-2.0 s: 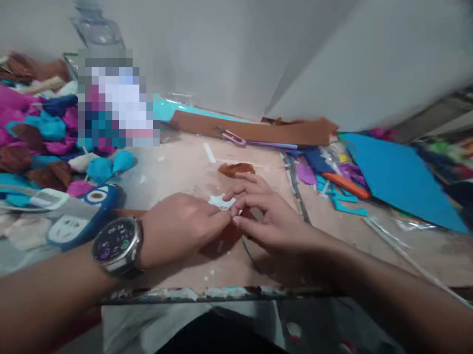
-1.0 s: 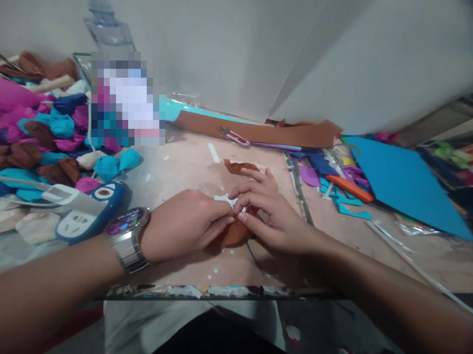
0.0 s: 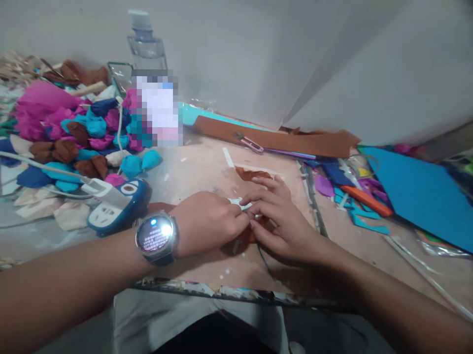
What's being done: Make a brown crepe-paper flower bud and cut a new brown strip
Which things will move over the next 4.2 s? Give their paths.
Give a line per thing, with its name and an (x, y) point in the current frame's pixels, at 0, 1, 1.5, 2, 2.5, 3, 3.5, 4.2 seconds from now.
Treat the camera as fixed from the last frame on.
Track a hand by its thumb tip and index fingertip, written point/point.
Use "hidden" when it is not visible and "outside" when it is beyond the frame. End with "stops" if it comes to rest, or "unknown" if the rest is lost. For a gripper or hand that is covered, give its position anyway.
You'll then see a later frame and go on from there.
left hand: (237, 223)/(232, 225) (243, 226)/(236, 227) (240, 224)/(236, 225) (239, 227)/(234, 228) (240, 227)/(234, 229) (244, 228)/(238, 226) (246, 226)/(236, 227) (251, 224)/(242, 231)

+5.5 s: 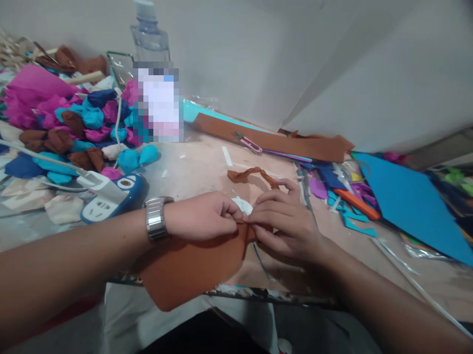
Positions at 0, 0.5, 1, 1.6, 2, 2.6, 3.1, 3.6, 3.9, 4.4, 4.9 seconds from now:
brown crepe-paper strip with twisted edge: (241, 234) (241, 232) (241, 232) (243, 236) (253, 233) (254, 230) (249, 234) (246, 233) (246, 233) stops
left hand: (236, 232)/(238, 237) (251, 221)/(232, 233) (250, 218)/(233, 231) (238, 225)/(230, 231) (240, 227)/(235, 230) (242, 226)/(235, 228) (248, 224)/(237, 228) (248, 221)/(237, 233) (248, 223)/(238, 234) (249, 227)/(241, 237) (248, 226)/(231, 237)
right hand: (255, 219)/(247, 222) (253, 218)/(247, 219) (249, 219)/(249, 220) (251, 225)/(251, 228) (253, 226)/(252, 232) (253, 224)/(252, 229) (255, 221)/(253, 223) stops

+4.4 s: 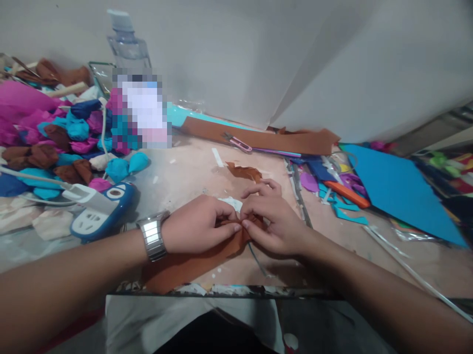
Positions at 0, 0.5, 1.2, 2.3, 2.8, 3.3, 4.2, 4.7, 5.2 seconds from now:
brown crepe-paper strip with twisted edge: (238, 237) (239, 237) (236, 234) (234, 231) (233, 225) (240, 223) (240, 218) (234, 233) (234, 234)
left hand: (241, 226)/(234, 237) (240, 226)/(224, 238) (237, 228)/(219, 235) (244, 219)/(225, 232) (237, 214)/(227, 229) (221, 222)/(219, 229) (216, 208)/(233, 217) (238, 223)/(217, 234) (235, 223)/(221, 236)
right hand: (247, 220)/(245, 223) (247, 218)/(247, 222) (242, 219)/(240, 222) (241, 217)/(237, 220) (240, 212)/(240, 217) (245, 215)/(245, 221) (253, 209)/(253, 211) (242, 219)/(240, 222) (240, 219)/(239, 223)

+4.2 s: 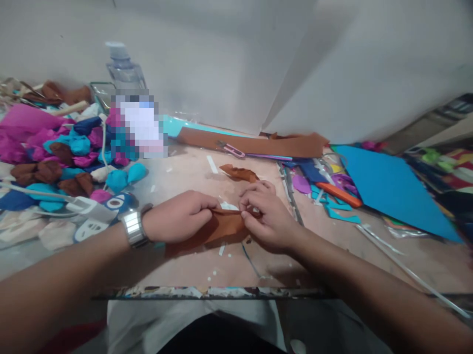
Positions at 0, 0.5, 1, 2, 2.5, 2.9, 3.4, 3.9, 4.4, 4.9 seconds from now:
brown crepe-paper strip with twisted edge: (233, 223) (227, 238) (228, 238) (231, 231) (231, 234) (230, 238) (230, 244) (228, 239) (227, 234) (227, 232)
left hand: (210, 214)/(227, 222) (230, 228)/(211, 239) (228, 227)/(215, 240) (223, 228)/(206, 237) (229, 228)/(212, 238) (228, 230)/(211, 240) (227, 236)/(213, 245) (232, 228)/(213, 239) (232, 223)/(216, 237) (229, 223)/(227, 237)
right hand: (245, 213)/(245, 216) (234, 224)/(232, 227) (233, 224)/(232, 228) (246, 215)/(246, 218) (239, 217)/(240, 220) (235, 223)/(233, 225) (233, 226)/(233, 232) (232, 226)/(232, 227) (232, 219)/(232, 222) (234, 217)/(229, 220)

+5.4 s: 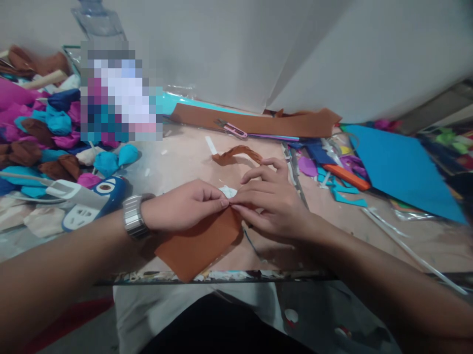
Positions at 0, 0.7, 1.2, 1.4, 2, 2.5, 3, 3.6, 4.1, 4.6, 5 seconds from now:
left hand: (235, 203)/(223, 220) (235, 206)/(225, 220) (233, 205)/(222, 219) (231, 205)/(219, 219) (230, 212)/(218, 223) (231, 209)/(224, 224) (228, 202)/(227, 218) (230, 203)/(222, 216) (222, 207)/(215, 216) (226, 203)/(216, 212) (226, 201)/(217, 212)

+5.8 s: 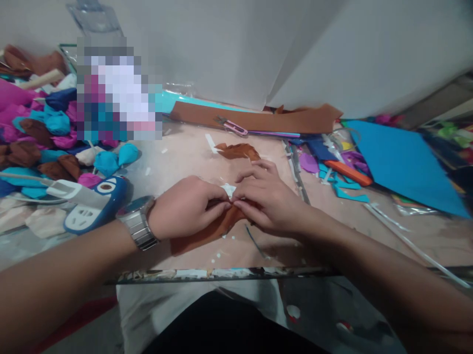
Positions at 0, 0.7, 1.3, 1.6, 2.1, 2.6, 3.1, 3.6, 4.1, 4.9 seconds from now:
left hand: (229, 204)/(227, 211) (233, 205)/(222, 218) (226, 204)/(225, 217) (237, 201)/(226, 217) (236, 200)/(232, 213) (226, 198)/(218, 208) (227, 199)/(218, 209) (231, 200)/(221, 208) (228, 202)/(218, 211) (227, 202)/(231, 207)
right hand: (237, 201)/(235, 205) (237, 200)/(234, 201) (238, 204)/(233, 204) (236, 203)/(235, 202) (235, 201)/(235, 201) (237, 197)/(237, 199) (239, 199)/(239, 200) (239, 194)/(237, 193) (237, 197)/(235, 199) (242, 203)/(240, 206)

